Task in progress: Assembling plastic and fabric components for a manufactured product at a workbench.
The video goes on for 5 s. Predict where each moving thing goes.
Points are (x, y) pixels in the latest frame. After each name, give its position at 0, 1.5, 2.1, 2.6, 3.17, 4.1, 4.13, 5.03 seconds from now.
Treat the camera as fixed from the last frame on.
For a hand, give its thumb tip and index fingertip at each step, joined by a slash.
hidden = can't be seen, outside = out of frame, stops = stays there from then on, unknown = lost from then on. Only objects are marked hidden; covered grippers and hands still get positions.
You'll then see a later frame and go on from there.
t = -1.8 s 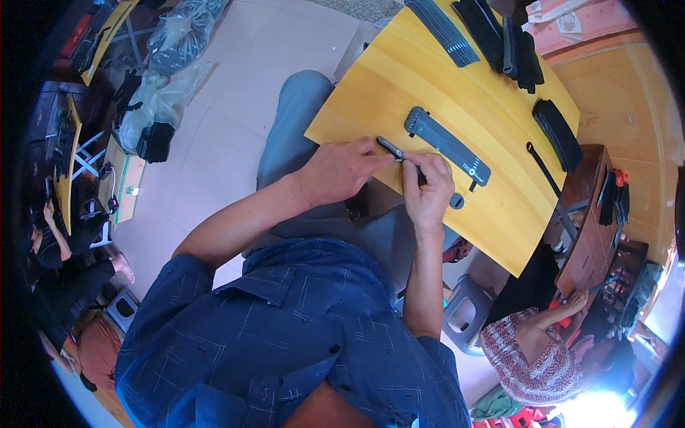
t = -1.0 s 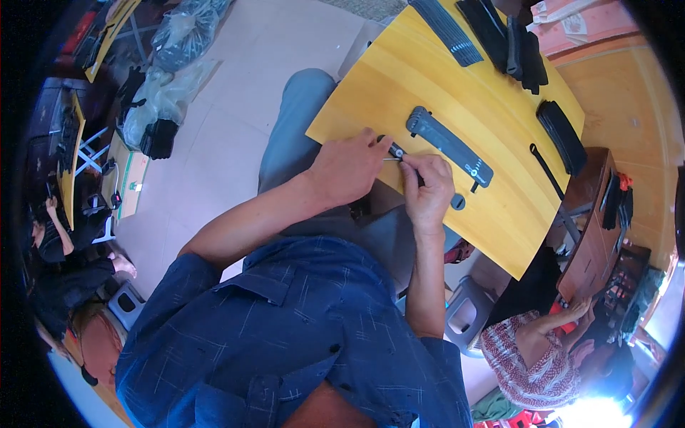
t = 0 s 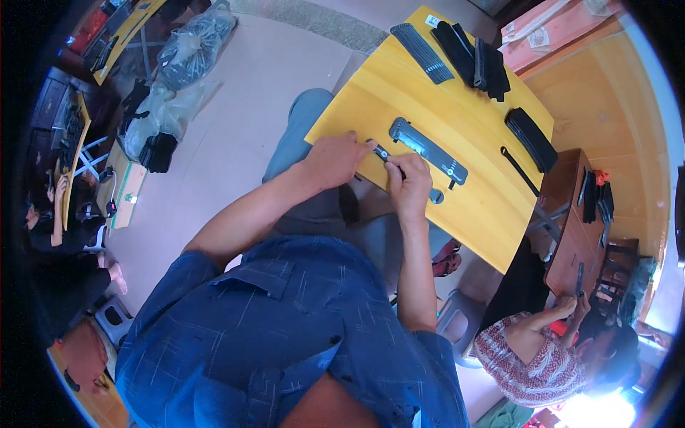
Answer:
left hand: (359, 158)/(371, 145) (353, 160)/(361, 153) (355, 160)/(364, 156) (359, 155)/(371, 148) (363, 147)/(374, 149) (361, 145)/(375, 148) (361, 145)/(375, 148) (355, 140)/(376, 145)

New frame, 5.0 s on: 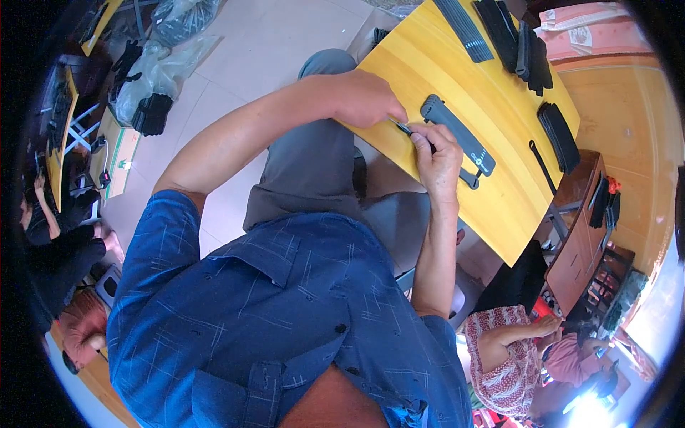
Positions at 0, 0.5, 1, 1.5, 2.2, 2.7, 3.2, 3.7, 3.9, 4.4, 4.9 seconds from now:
grey ring-ended strap with logo: (431, 147) (429, 143) (473, 159) (476, 146) (453, 121) (445, 126) (442, 130) (462, 157) (463, 141) (421, 112) (405, 125)
small yellow-handled metal pick: (394, 121) (404, 141) (415, 164) (419, 165) hidden hidden hidden (398, 178) (398, 177) (395, 175) (388, 194)
left hand: (379, 113)/(401, 121) (382, 122)/(405, 126) (407, 161)/(429, 162) (403, 161)/(426, 163) (405, 176)/(401, 159) (395, 179)/(395, 166) (395, 185)/(394, 170) (401, 183)/(398, 172) (401, 178)/(396, 169) (396, 185)/(390, 177) (399, 226)/(383, 202)
right hand: (415, 135)/(414, 129) (425, 148)/(430, 143) (435, 165)/(420, 162) (432, 168)/(417, 163) (417, 171)/(410, 175) (409, 173)/(405, 177) (406, 177)/(400, 180) (407, 176)/(408, 180) (405, 173)/(409, 175) (402, 175)/(396, 183) (398, 199)/(400, 213)

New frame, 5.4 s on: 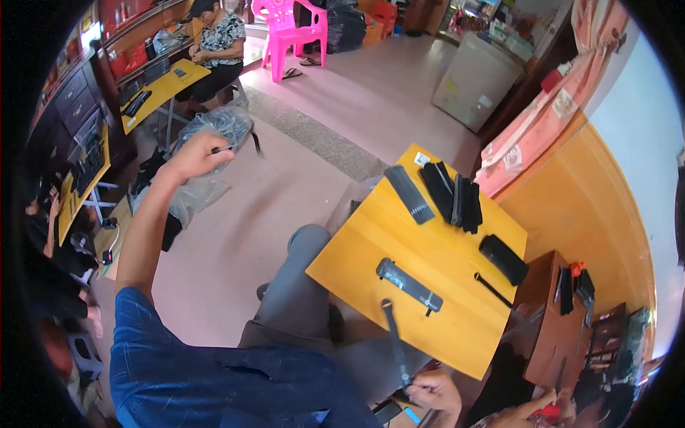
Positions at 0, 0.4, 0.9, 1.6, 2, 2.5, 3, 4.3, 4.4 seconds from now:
grey ring-ended strap with logo: (397, 348) (393, 324) (458, 368) (435, 332) (389, 307) (404, 320) (378, 305) (378, 300) (378, 300)
black ring-ended strap: (248, 134) (358, 200) (476, 305) (480, 300) stops
small yellow-handled metal pick: (218, 150) (328, 183) (463, 278) (390, 309) (353, 281) (351, 283) (350, 285) hidden hidden
left hand: (232, 155)/(219, 153) (341, 191)/(343, 186) (470, 288)/(463, 290) (405, 318)/(406, 311) (365, 291)/(358, 297) (355, 278)/(346, 281) (338, 290)/(353, 280) (348, 298)/(359, 292) (348, 298)/(359, 292)
right hand: (405, 387)/(414, 392) (389, 370)/(392, 373) (421, 381)/(422, 380) (406, 328)/(403, 325) (365, 315)/(370, 311) (370, 295)/(370, 292) (370, 293)/(370, 289) (377, 295)/(380, 289) (377, 296)/(380, 289)

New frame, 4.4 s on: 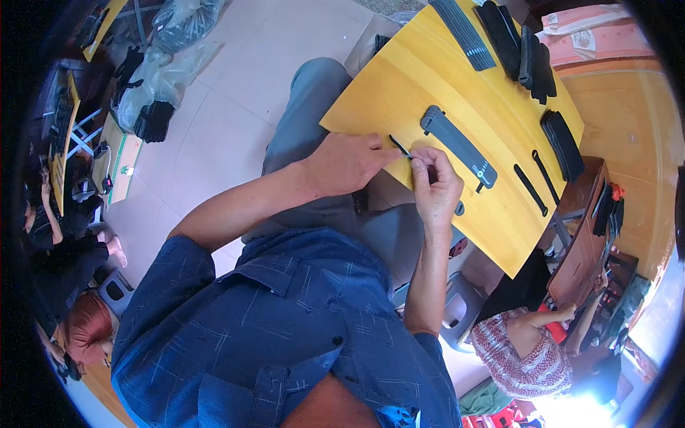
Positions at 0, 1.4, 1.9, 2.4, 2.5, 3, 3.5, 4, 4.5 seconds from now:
left hand: (379, 163)/(394, 155) (378, 160)/(397, 154) (379, 161)/(389, 151) (386, 159)/(397, 142) (383, 160)/(394, 142) (376, 151)/(389, 135) (377, 153)/(395, 136) (373, 154)/(395, 135) (378, 146)/(394, 134)

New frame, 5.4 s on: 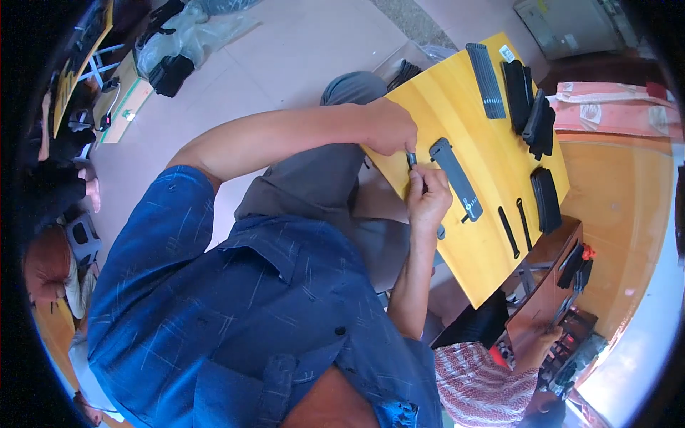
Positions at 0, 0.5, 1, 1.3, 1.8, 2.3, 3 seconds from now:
grey ring-ended strap with logo: (423, 185) (426, 185) (426, 173) (428, 172) (417, 184) (404, 198) (402, 222)
small yellow-handled metal pick: hidden (410, 151) (408, 153) (404, 132) (402, 179) (394, 181) (390, 187)
left hand: (393, 146)/(406, 153) (403, 140)/(410, 151) (398, 146)/(398, 149) (401, 152)/(392, 142) (410, 196)/(386, 190) (406, 194)/(391, 202) (406, 198)/(386, 210)
right hand: (417, 172)/(417, 168) (418, 173)/(420, 171) (419, 160)/(422, 161) (425, 160)/(426, 164) (409, 193)/(409, 195) (408, 201)/(408, 202) (405, 216)/(402, 217)

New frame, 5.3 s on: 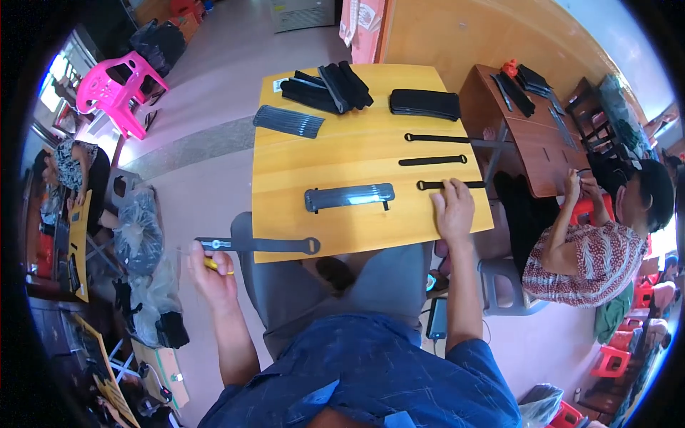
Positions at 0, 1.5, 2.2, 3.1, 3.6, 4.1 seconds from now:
grey ring-ended strap with logo: (258, 245) (347, 228) stops
small yellow-handled metal pick: (213, 265) (291, 245) (318, 237) hidden hidden hidden
left hand: (190, 244)/(204, 254) (294, 249)/(295, 240) (312, 252)/(317, 239) (310, 246)/(316, 231) (311, 249)/(320, 237) (311, 250)/(319, 237)
right hand: (436, 194)/(447, 180) (339, 229)/(337, 224) stops

